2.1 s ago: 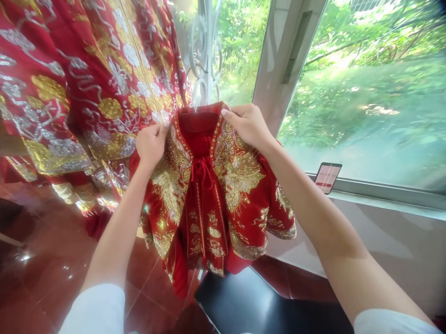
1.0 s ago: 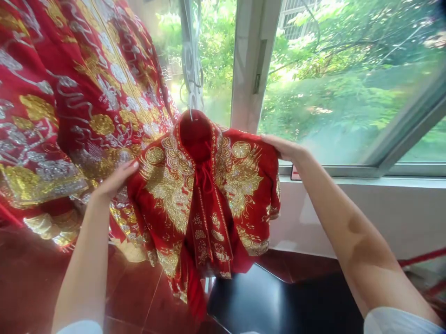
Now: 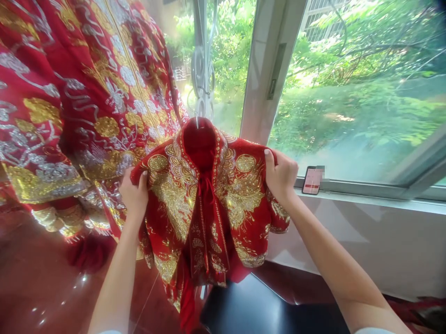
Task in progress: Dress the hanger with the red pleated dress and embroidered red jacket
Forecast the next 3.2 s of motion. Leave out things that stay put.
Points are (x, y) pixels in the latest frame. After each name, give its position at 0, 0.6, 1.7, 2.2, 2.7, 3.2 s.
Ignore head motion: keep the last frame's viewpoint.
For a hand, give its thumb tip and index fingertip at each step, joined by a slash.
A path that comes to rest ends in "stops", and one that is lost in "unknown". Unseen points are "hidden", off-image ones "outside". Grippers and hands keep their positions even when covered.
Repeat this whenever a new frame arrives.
gold-embroidered red jacket: (208, 197) (213, 203) (211, 197) (216, 193) (214, 195) (204, 189)
left hand: (145, 170)/(139, 168) (186, 225)/(174, 219) (176, 220)/(178, 222) (180, 236)/(183, 235) unknown
right hand: (268, 150)/(259, 154) (223, 217)/(221, 202) (218, 205)/(212, 194) (229, 213)/(228, 200) (207, 220)/(213, 206) (229, 233)/(244, 221)

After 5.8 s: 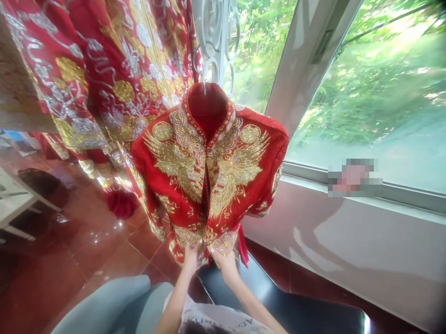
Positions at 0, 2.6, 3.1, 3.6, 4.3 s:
gold-embroidered red jacket: (208, 176) (208, 164) (209, 162) (211, 162) (214, 163)
right hand: (211, 249)/(213, 240) (202, 238)/(211, 233) stops

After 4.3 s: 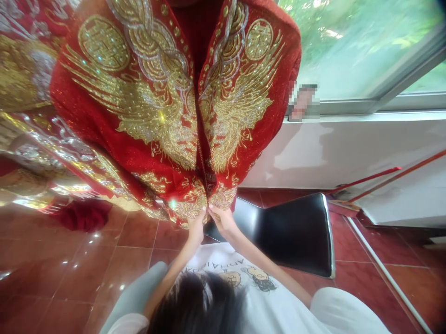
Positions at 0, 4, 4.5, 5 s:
gold-embroidered red jacket: (192, 121) (194, 142) (193, 134) (190, 133)
left hand: (205, 207)/(197, 201) (74, 67)/(68, 78) (85, 111)/(48, 79) (171, 79)/(173, 106)
right hand: (209, 206)/(214, 201) (289, 26)/(259, 69) unknown

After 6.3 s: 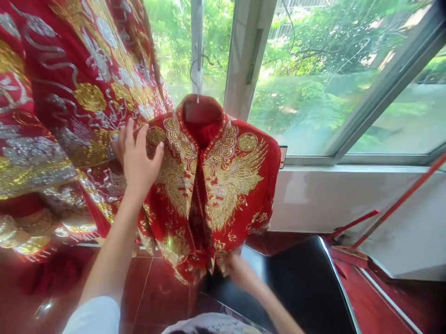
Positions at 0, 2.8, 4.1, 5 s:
gold-embroidered red jacket: (209, 190) (320, 277) stops
red pleated dress: (198, 218) (202, 189) (208, 198) (206, 193)
left hand: (166, 146)/(151, 124) (184, 240)/(186, 248) (200, 191)/(205, 180) (203, 185)/(199, 193)
right hand: (229, 252)/(235, 258) (270, 179)/(275, 164) (211, 213)/(210, 217) (208, 190)/(205, 197)

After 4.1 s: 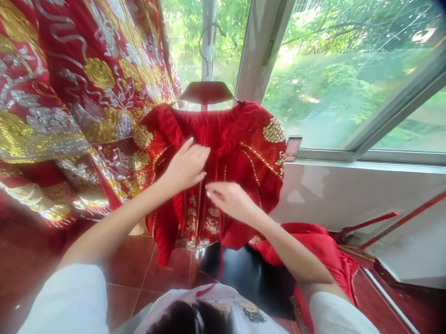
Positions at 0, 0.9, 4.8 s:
red pleated dress: (209, 181) (208, 176) (196, 219)
left hand: (202, 174)/(208, 163) (204, 168)/(201, 176) (145, 185)/(146, 185)
right hand: (210, 195)/(209, 198) (209, 173)/(206, 180) (232, 117)/(230, 129)

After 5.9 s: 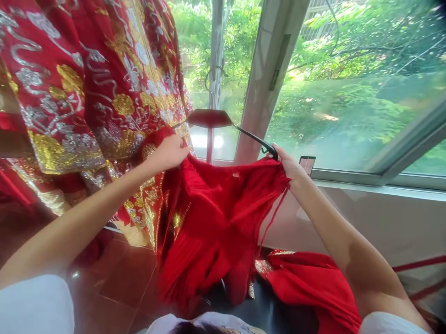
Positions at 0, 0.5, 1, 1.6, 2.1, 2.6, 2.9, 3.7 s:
red pleated dress: (213, 223) (220, 214) (235, 191) (217, 200) (207, 200) (195, 199) (199, 196) (203, 190)
dark clothes hanger: (210, 119) (213, 118) (212, 116) (212, 117) (208, 117) (201, 115) stops
left hand: (184, 148)/(182, 153) (257, 121)/(245, 129) (257, 122)/(252, 120) (190, 139)/(177, 126) (153, 116)/(150, 127) (125, 72)/(138, 79) (184, 124)/(176, 139) (236, 117)/(232, 127)
right hand: (270, 142)/(271, 154) (279, 144)/(271, 153) (304, 91)/(303, 100) (245, 126)/(253, 128) (217, 126)/(230, 130) (212, 128)/(224, 133) (215, 126)/(225, 133) (266, 114)/(261, 131)

